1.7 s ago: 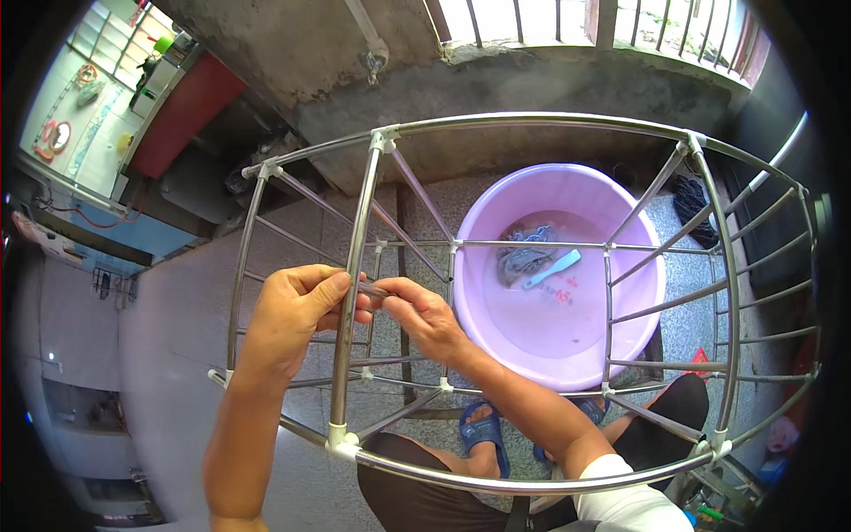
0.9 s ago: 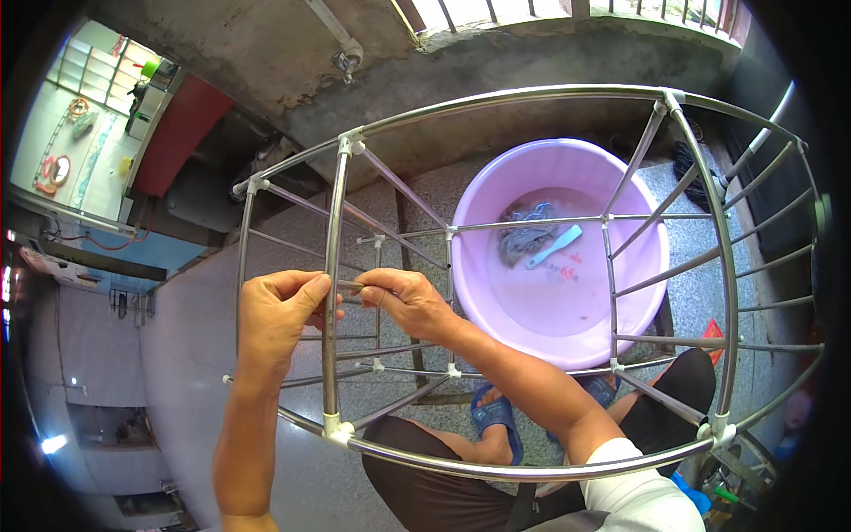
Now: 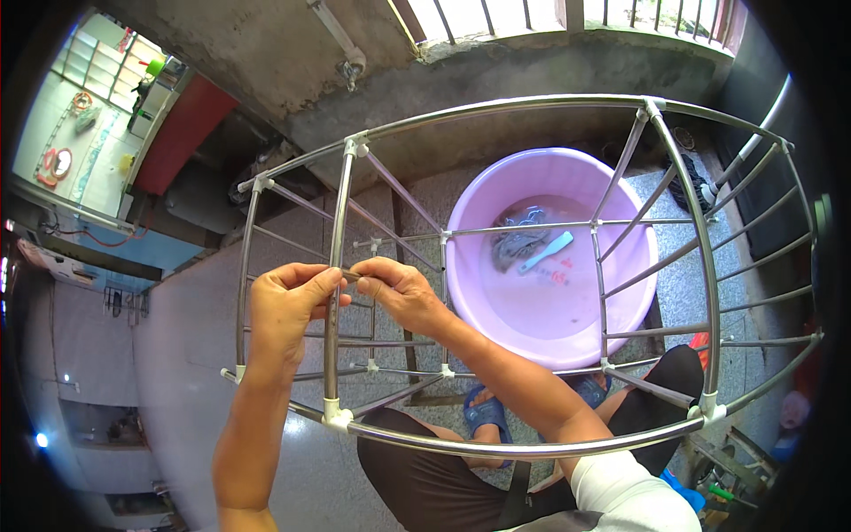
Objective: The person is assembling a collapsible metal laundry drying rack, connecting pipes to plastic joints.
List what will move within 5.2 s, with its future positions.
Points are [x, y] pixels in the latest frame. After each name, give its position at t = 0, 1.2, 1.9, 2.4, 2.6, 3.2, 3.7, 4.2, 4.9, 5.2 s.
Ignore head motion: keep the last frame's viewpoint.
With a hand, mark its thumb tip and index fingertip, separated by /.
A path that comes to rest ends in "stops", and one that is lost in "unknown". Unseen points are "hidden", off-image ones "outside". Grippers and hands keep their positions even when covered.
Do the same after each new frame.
metal drying rack: [519, 273] [506, 267] [501, 266] [515, 264] [521, 266] [518, 267] [510, 261] stops
short steel pipe: [356, 278] [399, 283] [399, 283] [399, 283] [399, 283] [399, 283] [422, 296] [422, 292] [433, 294] [458, 308]
left hand: [338, 271]/[335, 271] [307, 253]/[322, 260] [265, 223]/[264, 234] [258, 215]/[241, 203] [221, 274]/[213, 251] [420, 332]/[429, 329] [436, 280]/[445, 281] [457, 277]/[450, 276] [461, 280]/[459, 280] [457, 275]/[458, 277]
right hand: [361, 287]/[352, 278] [400, 247]/[390, 237] [441, 235]/[431, 233] [442, 239]/[435, 235] [455, 247]/[448, 241] [446, 269]/[434, 254] [436, 270]/[433, 267] [445, 268]/[441, 267] stops

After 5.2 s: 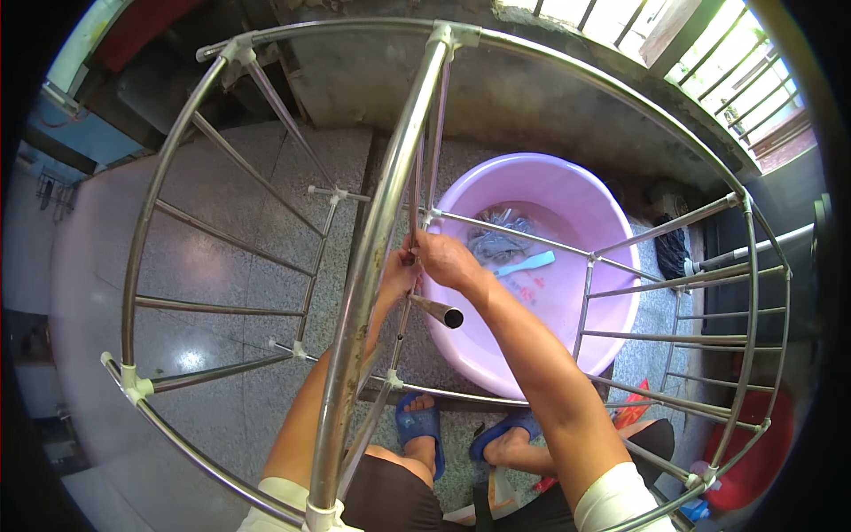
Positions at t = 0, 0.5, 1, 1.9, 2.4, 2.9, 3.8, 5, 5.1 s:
metal drying rack: [503, 263] [501, 257] [498, 254] [541, 303] [605, 333] [611, 330] [598, 334] [558, 333] [557, 334]
short steel pipe: [435, 310] [449, 310] [453, 328] [409, 315] [349, 295] [350, 287] [351, 275] [399, 340] [398, 342]
left hand: [423, 260]/[423, 263] [399, 245]/[410, 253] [402, 240]/[408, 261] [348, 243]/[366, 239] [314, 315]/[346, 271] [320, 306]/[322, 256] [323, 300]/[334, 255] [349, 291]/[385, 257] [348, 296]/[385, 259]
right hand: [413, 254]/[412, 246] [406, 249]/[405, 246] [402, 249]/[406, 246] [452, 284]/[423, 269] [365, 299]/[347, 278] [352, 280]/[342, 259] [361, 282]/[357, 258] outside outside

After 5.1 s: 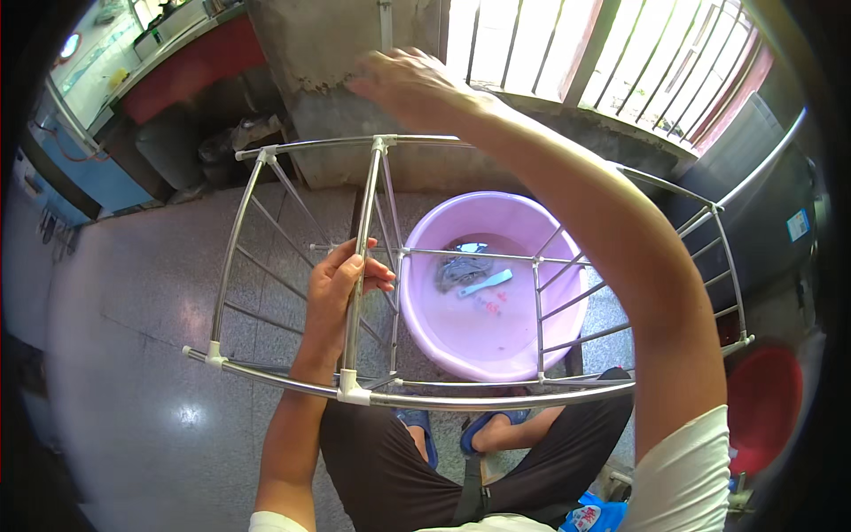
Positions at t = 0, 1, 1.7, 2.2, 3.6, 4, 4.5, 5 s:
metal drying rack: [472, 273] [467, 274] [492, 280] [493, 278] [491, 281] [494, 281] stops
short steel pipe: [384, 293] [384, 290] [397, 279] [400, 280] [390, 273] stops
left hand: [357, 259]/[374, 245] [364, 254]/[378, 240] [359, 250]/[368, 235] [358, 252]/[370, 239] [365, 250]/[352, 218] [358, 241]/[365, 243] [351, 240]/[360, 244] [348, 238]/[355, 242]
right hand: [353, 96]/[360, 74] [361, 130]/[381, 139] [383, 140]/[366, 132] [332, 118]/[346, 96] [359, 158]/[354, 155] [356, 129]/[356, 127] [372, 194]/[364, 190] [374, 161]/[378, 162]

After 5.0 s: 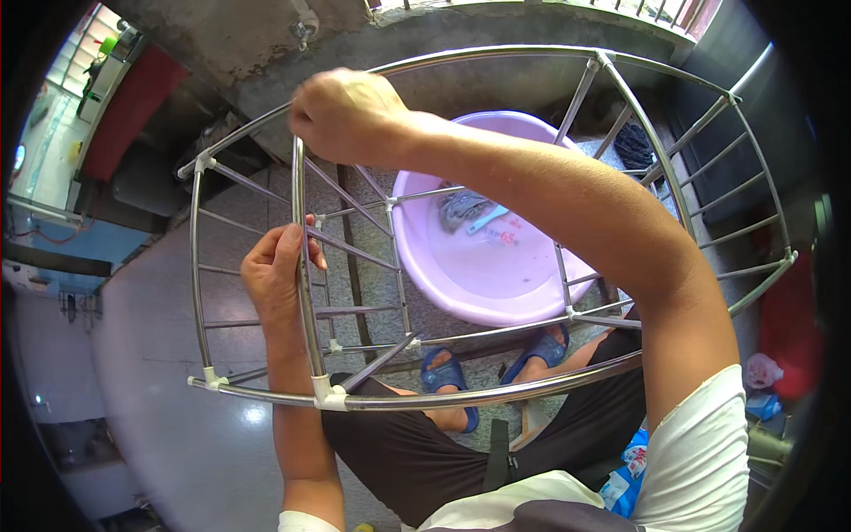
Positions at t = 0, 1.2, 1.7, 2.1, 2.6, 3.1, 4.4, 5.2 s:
metal drying rack: [479, 223] [475, 196] [463, 195] [465, 190] [445, 199] [469, 202] [494, 202] [479, 209]
short steel pipe: [354, 250] [362, 218] [358, 217] [354, 212] [352, 225] [355, 202] [365, 200] [365, 200]
left hand: [293, 225]/[308, 223] [318, 173]/[326, 183] [321, 170]/[327, 181] [326, 167]/[328, 181] [321, 173]/[326, 177] [329, 163]/[330, 158] [408, 292]/[394, 283] [419, 282]/[409, 287]
right hand: [296, 130]/[305, 127] [239, 101]/[264, 96] [233, 105]/[236, 62] [219, 114]/[222, 71] [256, 125]/[258, 107] [228, 285]/[195, 231] [494, 320]/[487, 310] [508, 321]/[501, 302]

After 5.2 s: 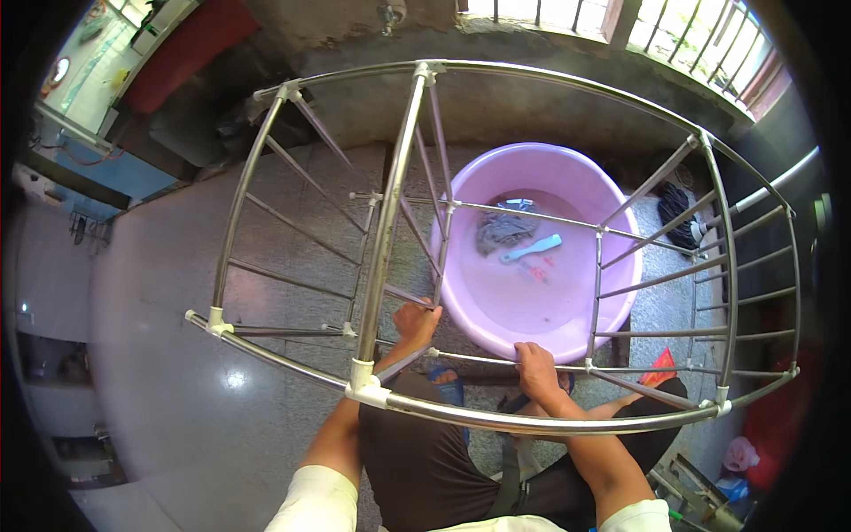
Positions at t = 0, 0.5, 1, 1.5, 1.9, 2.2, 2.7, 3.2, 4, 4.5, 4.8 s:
metal drying rack: [516, 250] [523, 251] [517, 262] [521, 269] [522, 267] [523, 267] [521, 267] [519, 265] [506, 261] [529, 241] [529, 232]
left hand: [439, 310]/[428, 313] [426, 320]/[423, 309] [430, 313]/[423, 309] [422, 312]/[420, 304] [423, 344]/[426, 336] [422, 350]/[425, 338] [423, 356]/[419, 344] [423, 355]/[420, 345] [428, 354]/[419, 339] [426, 345]/[419, 334] [430, 338]/[421, 331]
right hand: [518, 367]/[517, 348] [518, 362]/[515, 347] [519, 363]/[515, 349] [520, 359]/[517, 349] [514, 354]/[515, 343] [515, 351]/[514, 344] [518, 354]/[516, 345] [515, 357]/[516, 344] [557, 372]/[554, 372] [586, 353]/[582, 349] [582, 353]/[580, 353]

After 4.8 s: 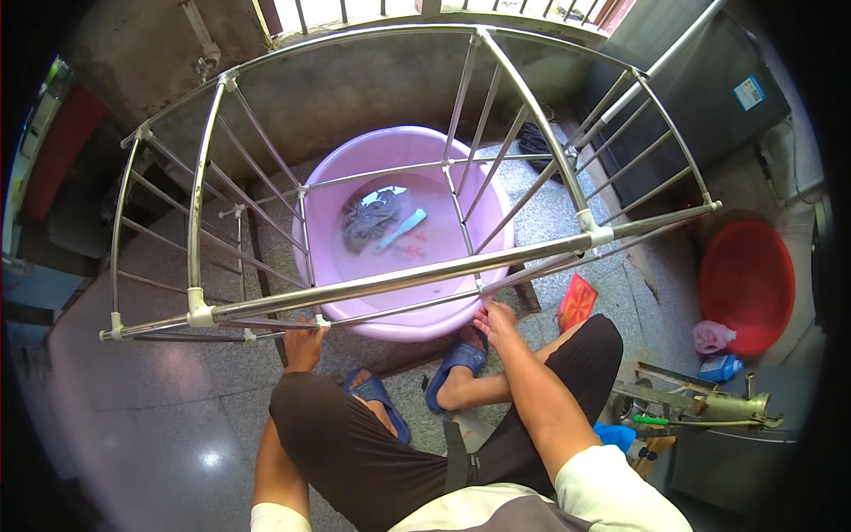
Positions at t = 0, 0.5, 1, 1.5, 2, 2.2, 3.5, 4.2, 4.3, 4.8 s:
left hand: [326, 331]/[316, 327] [316, 328]/[304, 314] [306, 323]/[301, 317] [147, 358]/[95, 249] [246, 304]/[212, 200] [172, 333]/[182, 307] [316, 288]/[310, 285] [204, 359]/[200, 357] [149, 312]/[129, 245] [232, 274]/[245, 185]
right hand: [483, 300]/[482, 301] [487, 282]/[496, 270] [491, 277]/[493, 276] [488, 275]/[491, 274] [485, 274]/[488, 273] [489, 274]/[491, 273] [494, 283]/[499, 283] [492, 279]/[494, 277] [487, 277]/[489, 275] [485, 276]/[487, 274]

